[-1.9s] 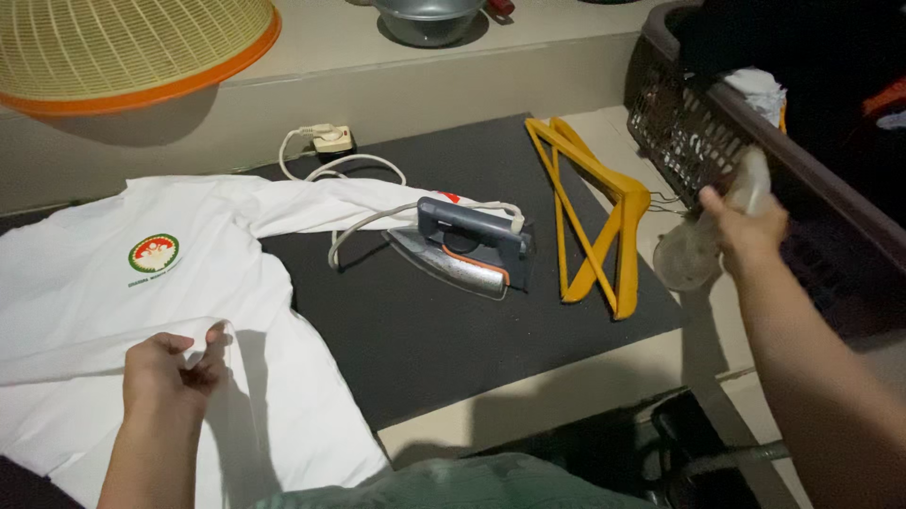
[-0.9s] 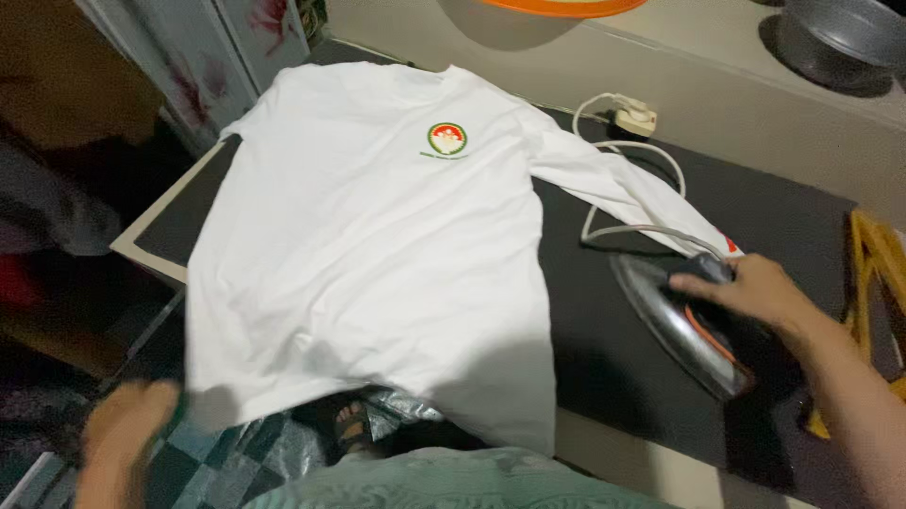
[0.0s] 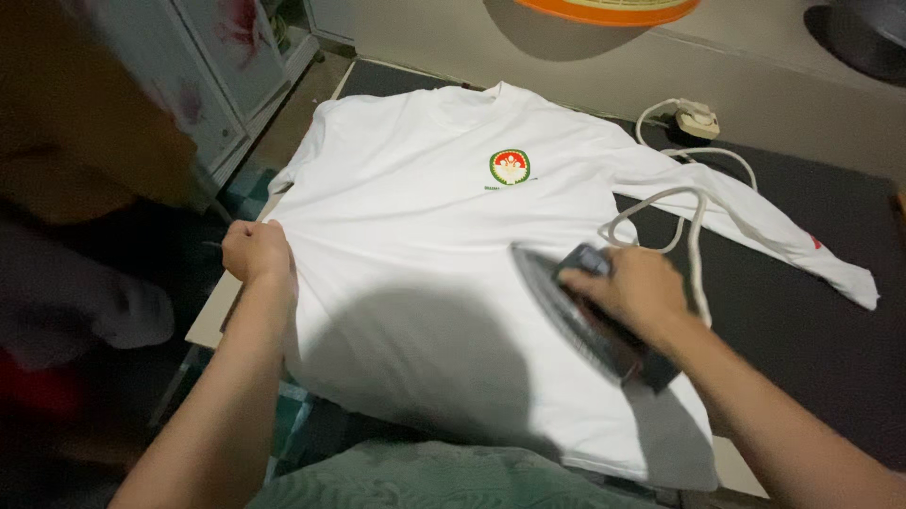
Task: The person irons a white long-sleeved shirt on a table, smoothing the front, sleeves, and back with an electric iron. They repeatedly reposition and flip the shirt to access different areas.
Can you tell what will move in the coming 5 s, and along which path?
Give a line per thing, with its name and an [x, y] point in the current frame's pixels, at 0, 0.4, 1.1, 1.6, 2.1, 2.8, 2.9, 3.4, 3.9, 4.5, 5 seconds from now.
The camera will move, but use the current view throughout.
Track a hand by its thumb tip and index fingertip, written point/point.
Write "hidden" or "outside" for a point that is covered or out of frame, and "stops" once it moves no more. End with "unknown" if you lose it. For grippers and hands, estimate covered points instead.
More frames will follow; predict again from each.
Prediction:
white long-sleeved shirt: [446, 254] [441, 245] [423, 243] [400, 267] [412, 250] [412, 250] [412, 250] [412, 250] [457, 240] [436, 235] [466, 256]
electric iron: [595, 314] [515, 344] [499, 251] [451, 252] [408, 236] [650, 297] [621, 348] [606, 329] [562, 364] [560, 360] [631, 369]
left hand: [269, 232]/[270, 232] [272, 222]/[271, 223] [303, 189]/[303, 186] [298, 317]/[292, 330] [219, 308]/[221, 315] [415, 274]/[392, 234] [414, 273]/[392, 232] [426, 233]/[432, 207] [419, 151]/[400, 117] [405, 151]/[394, 120] [439, 215]/[430, 186]
right hand: [565, 282]/[602, 276] [492, 318]/[524, 316] [457, 221]/[497, 221] [406, 230]/[443, 222] [355, 216]/[399, 201] [611, 250]/[659, 267] [582, 305]/[631, 321] [572, 288]/[618, 298] [545, 327]/[580, 330] [548, 327]/[580, 330] [618, 331]/[655, 339]

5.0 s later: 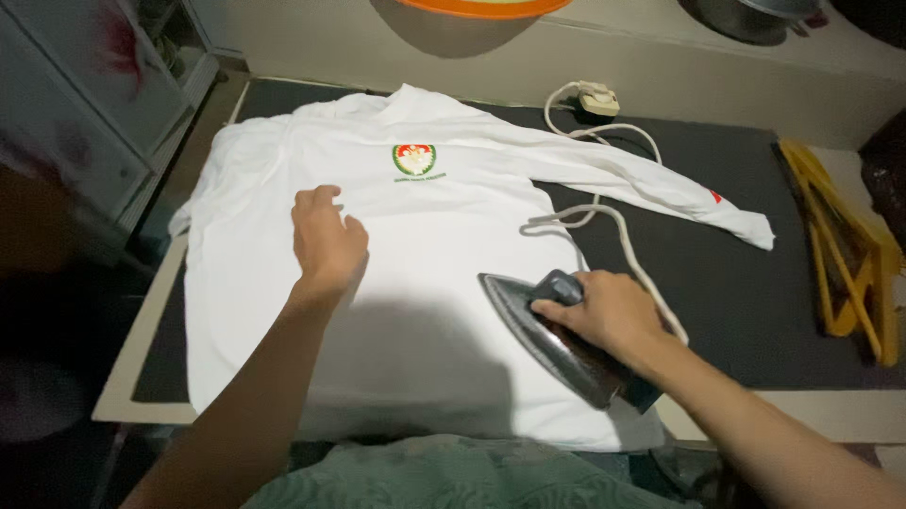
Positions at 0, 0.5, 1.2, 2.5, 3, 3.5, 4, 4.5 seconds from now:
white long-sleeved shirt: [389, 254] [389, 254] [380, 271] [311, 285] [306, 272] [286, 279] [321, 284] [287, 271]
electric iron: [566, 339] [733, 313] [763, 300] stops
left hand: [350, 222]/[336, 194] [319, 325]/[289, 305] [72, 285]/[67, 282] [410, 223]/[417, 210] [333, 179]/[334, 141] [347, 400]/[359, 337] [359, 213]/[368, 204] [608, 338]/[598, 315]
right hand: [544, 305]/[580, 306] [715, 286]/[759, 281] [549, 280]/[538, 237] [592, 212]/[579, 200] [606, 118]/[604, 106] [619, 354]/[602, 327] [657, 316]/[659, 321] [653, 352]/[647, 332]

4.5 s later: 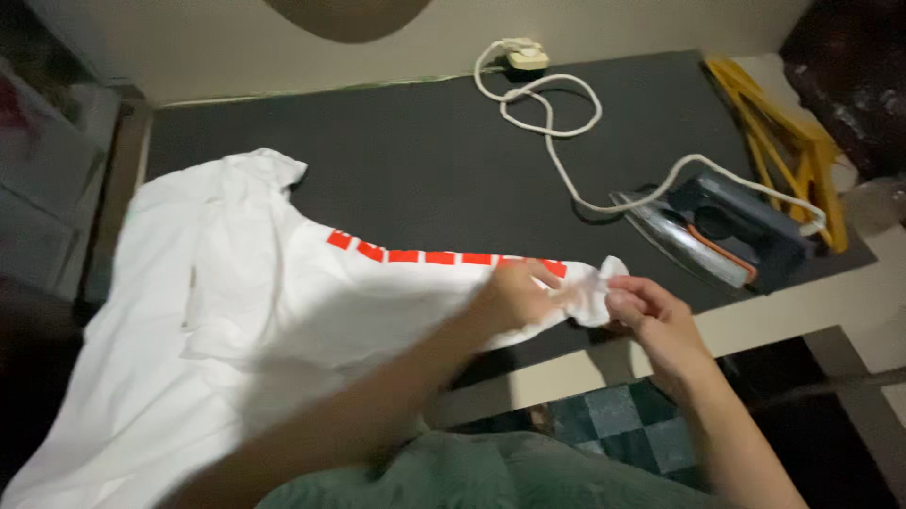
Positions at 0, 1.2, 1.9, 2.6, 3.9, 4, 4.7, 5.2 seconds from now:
white long-sleeved shirt: [234, 304] [287, 305] [292, 297] [294, 297] [270, 299] [262, 303] [243, 303] [239, 298]
electric iron: [715, 233] [715, 233] [715, 233] [715, 233] [617, 283] [607, 256] [603, 321] [558, 331]
left hand: [566, 300]/[553, 279] [656, 295]/[633, 270] [349, 315]/[365, 332] [522, 316]/[523, 324] [405, 305]/[412, 320] [391, 312]/[393, 322] [366, 304]/[364, 311] [318, 310]/[312, 321]
right hand: [610, 303]/[603, 284] [653, 237]/[634, 239] [645, 353]/[590, 295] [629, 301]/[609, 275] [602, 272]/[604, 250] [585, 241]/[592, 215] [583, 303]/[587, 283] [542, 324]/[548, 300]

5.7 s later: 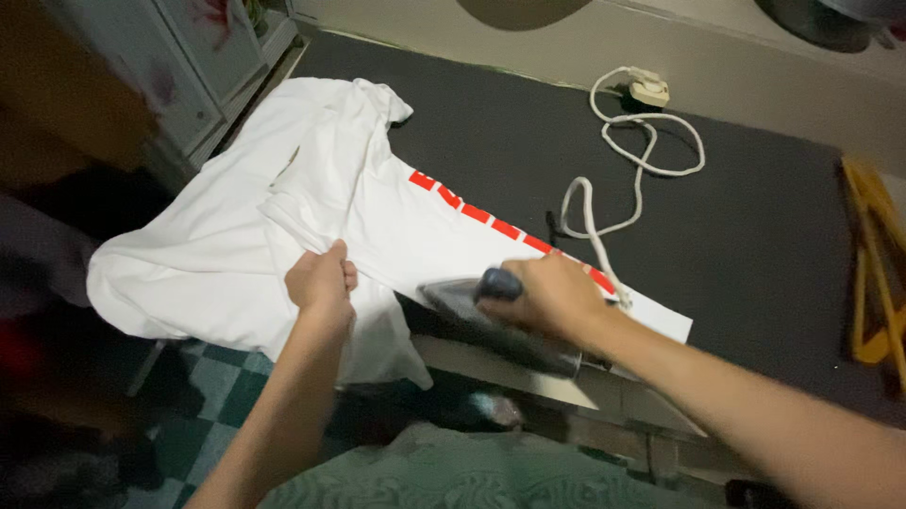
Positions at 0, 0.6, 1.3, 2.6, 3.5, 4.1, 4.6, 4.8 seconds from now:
electric iron: [503, 318] [490, 244] [495, 274] [493, 304] [472, 234] [519, 161] stops
left hand: [340, 244]/[334, 260] [340, 252]/[350, 267] [344, 254]/[353, 265] [332, 257]/[327, 283] [340, 258]/[340, 265] [337, 255]/[340, 263] [337, 257]/[323, 268] [339, 246]/[334, 254]
right hand: [491, 303]/[516, 280] [454, 217]/[493, 202] [463, 252]/[496, 233] [478, 300]/[500, 277] [433, 207]/[466, 196] [487, 132]/[525, 98] [626, 308]/[639, 302] [644, 306]/[647, 319]

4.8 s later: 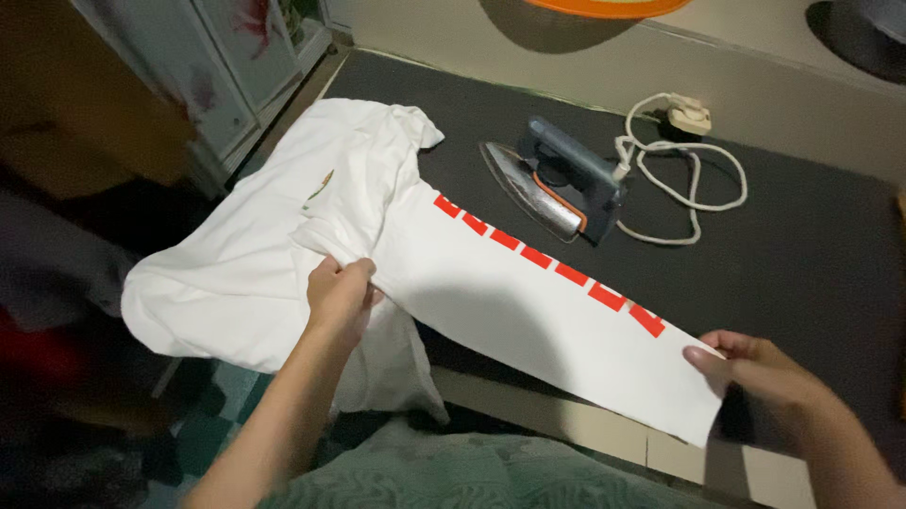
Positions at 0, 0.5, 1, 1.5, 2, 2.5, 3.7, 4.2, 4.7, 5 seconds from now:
white long-sleeved shirt: [319, 233] [362, 246] [377, 272] [375, 278] [369, 268] stops
electric iron: [555, 184] [555, 184] [555, 184] [564, 176] [644, 317] [645, 326] [528, 332] [532, 356] [513, 338] [530, 248]
left hand: [369, 266]/[364, 273] [493, 311]/[489, 289] [468, 314]/[470, 323] [441, 332]/[447, 326] [453, 156]/[423, 162] [426, 151]/[415, 154] [432, 164]/[416, 153] [436, 158]/[422, 151] stops
right hand: [683, 349]/[685, 361] [868, 362]/[877, 365] [715, 234]/[719, 220] [562, 150]/[584, 125] [621, 279]/[665, 264] [610, 286]/[653, 299] [510, 323]/[544, 305] [514, 334]/[550, 321] [496, 298]/[538, 302] [499, 211]/[542, 214]

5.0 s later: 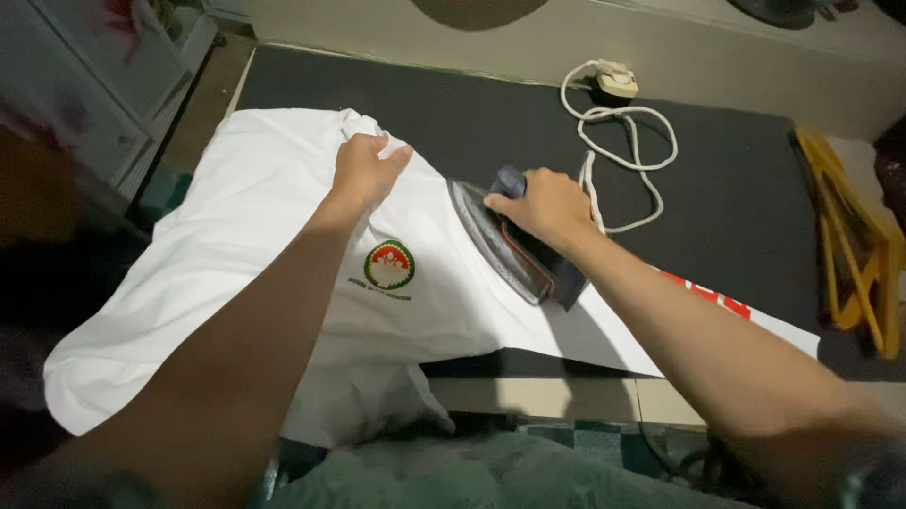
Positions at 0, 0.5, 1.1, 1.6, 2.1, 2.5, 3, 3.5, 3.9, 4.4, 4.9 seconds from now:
white long-sleeved shirt: [354, 283] [353, 291] [354, 295] [357, 288] [407, 273] [356, 263] [344, 266] [354, 277] [352, 286] [377, 290] [359, 277]
electric iron: [517, 238] [549, 239] [555, 193] [555, 142] [555, 142] [555, 142] [555, 142] [555, 142] [555, 142] [549, 150] [501, 259]
left hand: [406, 151]/[384, 143] [404, 152]/[378, 141] [394, 160]/[367, 150] [391, 142]/[389, 156] [483, 119]/[443, 102] [444, 418]/[423, 374] [403, 377]/[419, 361] [370, 477]/[393, 473] [429, 406]/[433, 406] [386, 200]/[399, 178] [365, 186]/[361, 165]
right hand: [483, 206]/[523, 201] [515, 206]/[559, 201] [536, 170]/[577, 162] [540, 251]/[547, 226] [703, 206]/[727, 190] [625, 343]/[665, 331] [627, 348]/[637, 342] [658, 328]/[672, 333] [636, 243]/[643, 235] [529, 121]/[554, 101] [480, 226]/[511, 213]

